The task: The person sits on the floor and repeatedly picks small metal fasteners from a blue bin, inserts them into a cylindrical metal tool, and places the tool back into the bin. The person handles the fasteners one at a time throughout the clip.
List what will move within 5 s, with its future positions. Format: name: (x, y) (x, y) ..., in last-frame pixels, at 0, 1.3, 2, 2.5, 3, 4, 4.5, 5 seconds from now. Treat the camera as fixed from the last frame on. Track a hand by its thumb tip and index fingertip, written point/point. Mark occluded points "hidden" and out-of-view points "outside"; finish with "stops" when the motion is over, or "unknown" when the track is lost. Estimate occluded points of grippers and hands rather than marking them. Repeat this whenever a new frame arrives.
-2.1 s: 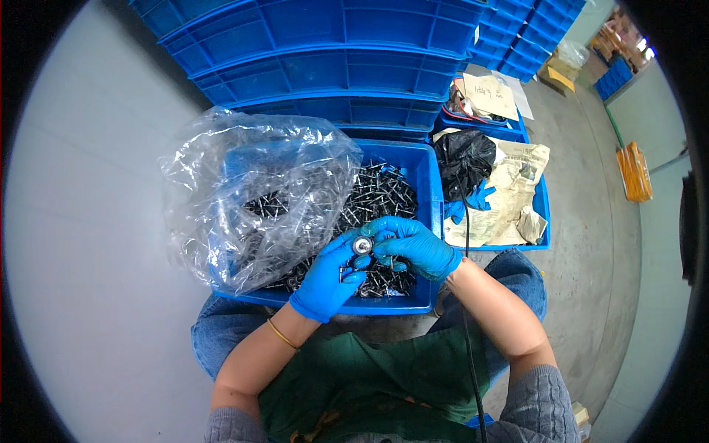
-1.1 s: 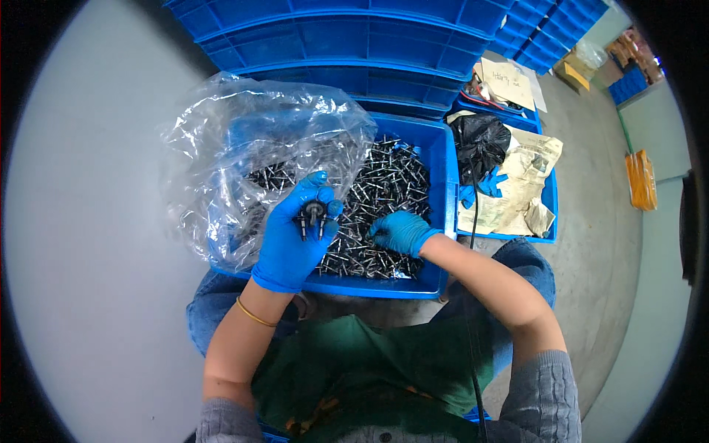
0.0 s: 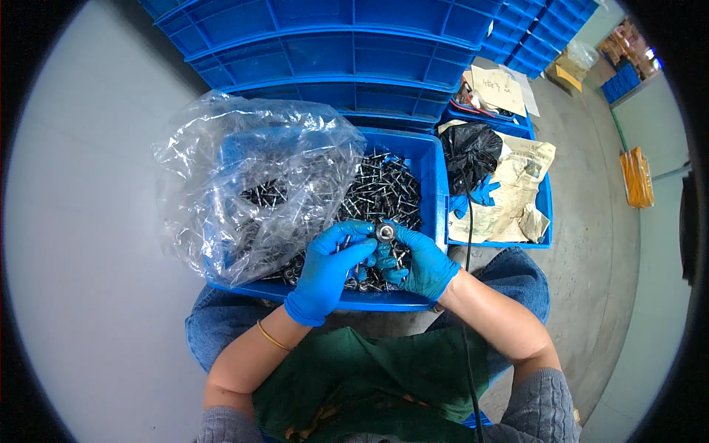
bunch of metal fasteners: (354, 264) (355, 267) (358, 271) (353, 265) (352, 261) (348, 256) (312, 234) (305, 237)
left hand: (368, 244)/(370, 231) (355, 237)/(370, 236) (368, 247)/(380, 247) (356, 240)/(369, 241) (349, 235)/(361, 239) (345, 231)/(358, 231) (302, 217)/(315, 214) (305, 221)/(315, 199)
right hand: (388, 224)/(377, 233) (374, 249)/(367, 231) (379, 236)/(369, 238) (382, 247)/(374, 228) (383, 246)/(380, 229) (395, 223)/(385, 214) (386, 238)/(377, 228) (367, 246)/(370, 245)

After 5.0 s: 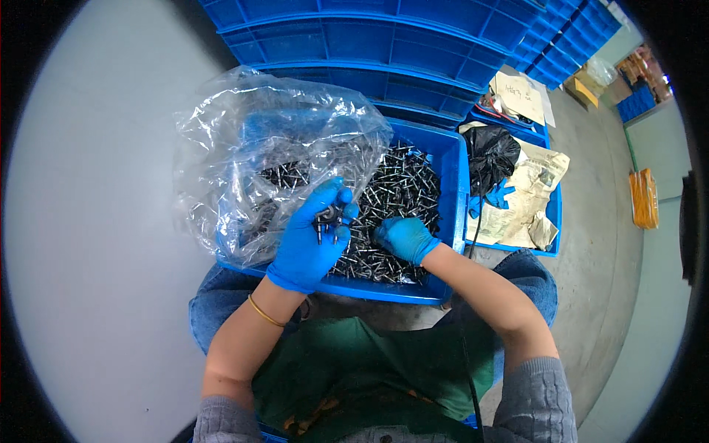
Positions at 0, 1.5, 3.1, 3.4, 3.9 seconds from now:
bunch of metal fasteners: (330, 220) (373, 243) hidden hidden (345, 227)
handful of dark metal fasteners: hidden (419, 250) (421, 249) (423, 239) (439, 223)
left hand: (332, 203)/(343, 183) (398, 238)/(397, 215) (395, 235)/(395, 236) (393, 232)/(395, 235) (354, 206)/(363, 202)
right hand: (383, 236)/(385, 236) (413, 224)/(399, 230) (415, 228)/(400, 220) (411, 238)/(396, 214) (438, 201)/(416, 201)

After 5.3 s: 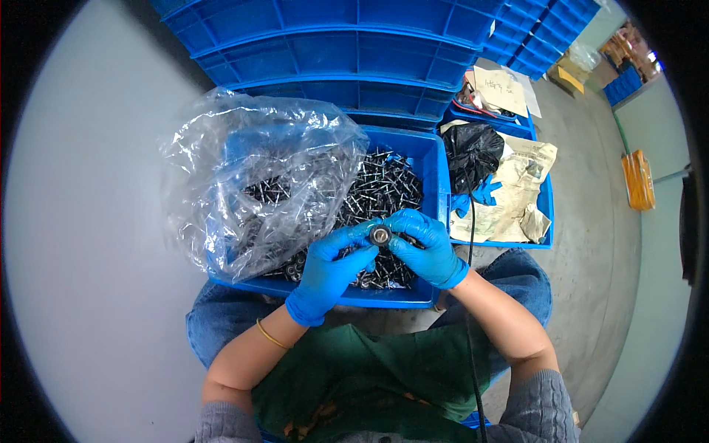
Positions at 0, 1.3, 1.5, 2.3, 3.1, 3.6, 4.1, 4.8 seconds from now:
bunch of metal fasteners: hidden (362, 264) (365, 266) (362, 265) (284, 209) hidden hidden hidden
handful of dark metal fasteners: hidden hidden hidden hidden hidden (377, 209) (415, 235) (390, 242)
round-headed metal fastener: hidden hidden hidden hidden hidden hidden (408, 220) (377, 216)
left hand: (375, 253)/(378, 230) (376, 280)/(384, 238) (374, 282)/(389, 244) (376, 282)/(385, 244) (270, 189)/(286, 186) (270, 167)/(270, 166) (290, 175)/(290, 165) (369, 230)/(367, 216)
right hand: (387, 241)/(381, 225) (386, 247)/(376, 235) (385, 244)/(376, 237) (384, 248)/(369, 239) (365, 226)/(367, 224) (369, 212)/(368, 211) (412, 213)/(400, 218) (389, 212)/(374, 221)

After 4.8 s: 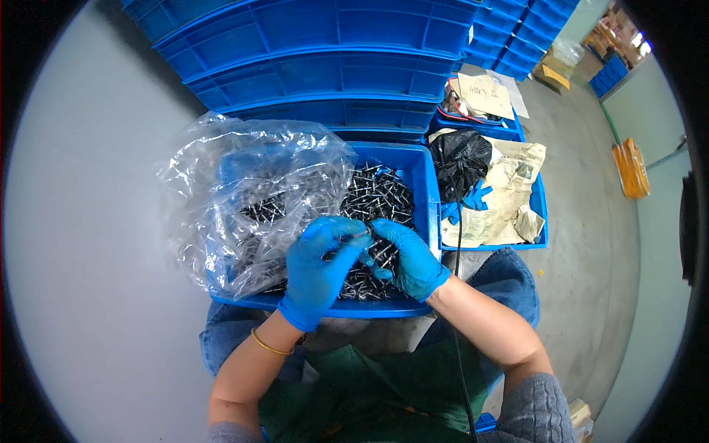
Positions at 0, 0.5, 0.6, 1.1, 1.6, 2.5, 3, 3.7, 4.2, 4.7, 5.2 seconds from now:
handful of dark metal fasteners: (382, 254) (389, 246) (389, 246) (406, 240) (401, 246) (393, 258) (390, 264) (382, 261) (382, 263) (387, 260) (401, 207)
round-headed metal fastener: (368, 230) (358, 248) (357, 250) (353, 243) (333, 233) (348, 260) hidden hidden hidden hidden hidden
left hand: (361, 244)/(358, 230) (352, 243)/(360, 246) (353, 247)/(361, 248) (348, 243)/(352, 246) (330, 231)/(336, 235) (352, 241)/(362, 236) (374, 252)/(377, 229) (362, 243)/(363, 243) (351, 238)/(354, 243) (349, 238)/(352, 242) (345, 234)/(349, 230)
right hand: (379, 225)/(365, 235) (368, 252)/(363, 242) (371, 249)/(363, 244) (391, 222)/(382, 217) (375, 174)/(384, 174) (385, 225)/(372, 238) (377, 234)/(366, 244) (374, 232)/(364, 235) (374, 244)/(358, 222) (375, 241)/(359, 219) (397, 180)/(394, 194)

